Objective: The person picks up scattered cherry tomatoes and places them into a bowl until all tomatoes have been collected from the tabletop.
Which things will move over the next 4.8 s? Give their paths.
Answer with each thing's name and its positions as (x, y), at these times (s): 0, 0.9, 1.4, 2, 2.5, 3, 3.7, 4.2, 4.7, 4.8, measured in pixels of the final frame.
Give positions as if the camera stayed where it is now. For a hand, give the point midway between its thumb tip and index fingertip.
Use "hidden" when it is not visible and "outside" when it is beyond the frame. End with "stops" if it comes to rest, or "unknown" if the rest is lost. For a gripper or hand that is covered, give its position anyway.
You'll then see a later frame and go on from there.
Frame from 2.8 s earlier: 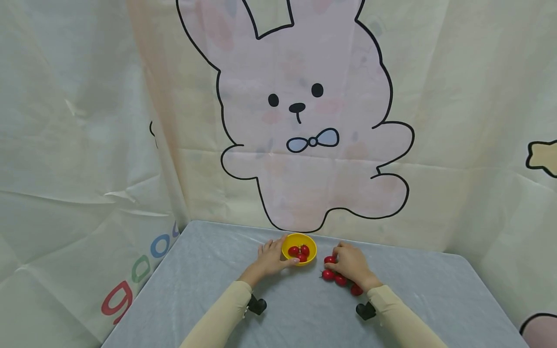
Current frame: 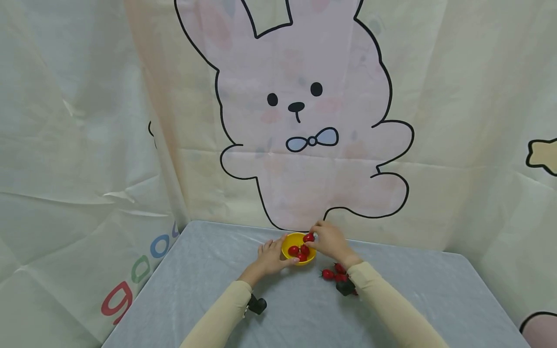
red cherry tomato: (309, 238) (303, 245) stops
right hand: (311, 242) (305, 249) (304, 248) (308, 249) (321, 250) (337, 258) (345, 269) stops

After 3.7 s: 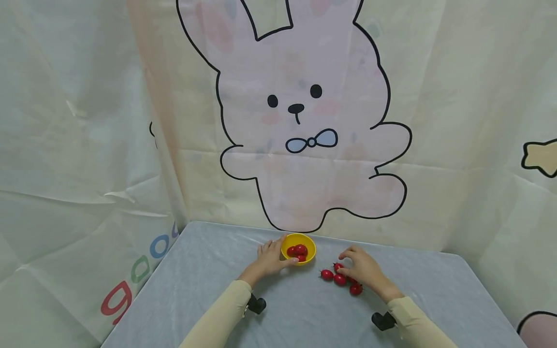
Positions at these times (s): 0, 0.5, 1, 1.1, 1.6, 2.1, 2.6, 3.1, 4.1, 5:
red cherry tomato: (339, 268) (339, 268) (339, 268) (339, 268) (339, 268) (339, 268) (339, 261) (336, 256) (320, 243) (309, 238)
right hand: (344, 269) (344, 272) (344, 273) (344, 273) (342, 273) (342, 272) (342, 267) (339, 261) (323, 247) (311, 243)

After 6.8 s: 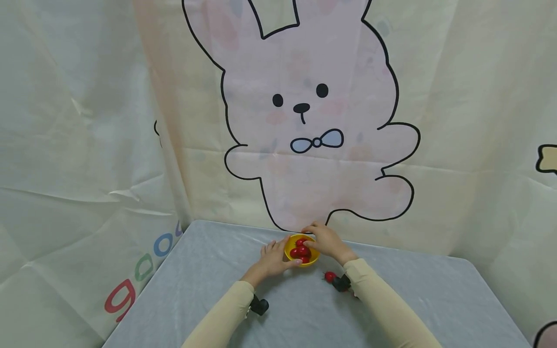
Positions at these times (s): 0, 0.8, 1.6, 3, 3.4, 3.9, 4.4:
right hand: (307, 240) (310, 242) (322, 249) (336, 274) (334, 280) stops

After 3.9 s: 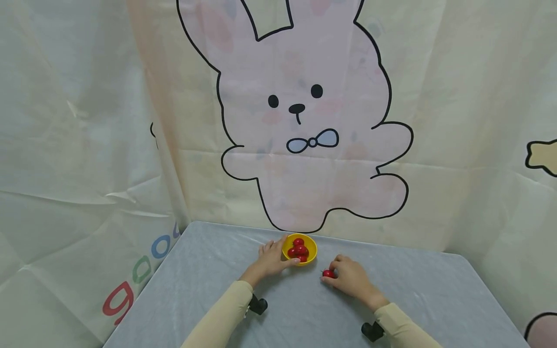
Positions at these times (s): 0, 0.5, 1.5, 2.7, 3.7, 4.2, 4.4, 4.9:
red cherry tomato: (328, 275) (328, 275) (329, 267) (316, 245) (309, 239) (309, 239) (308, 245) (308, 245)
right hand: (330, 280) (331, 281) (331, 273) (318, 251) (312, 245) stops

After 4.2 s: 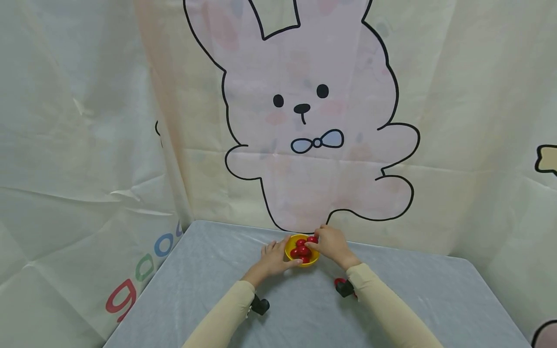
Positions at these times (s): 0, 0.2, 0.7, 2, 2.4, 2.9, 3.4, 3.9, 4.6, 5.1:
right hand: (315, 246) (315, 246) (316, 246) (329, 260) (335, 269) (340, 277) (344, 283) stops

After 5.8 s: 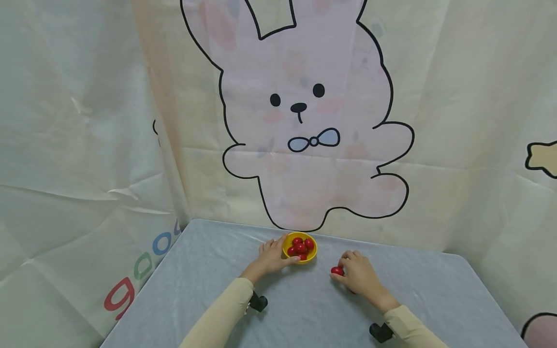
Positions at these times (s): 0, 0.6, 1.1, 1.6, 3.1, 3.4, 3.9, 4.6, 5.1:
red cherry tomato: (337, 272) (333, 266) (326, 256) (321, 254) (321, 254) (323, 256) (324, 257) (327, 245) (315, 245)
right hand: (339, 275) (335, 270) (328, 260) (321, 252) (323, 259) (326, 260) (327, 262) (329, 252) (317, 251)

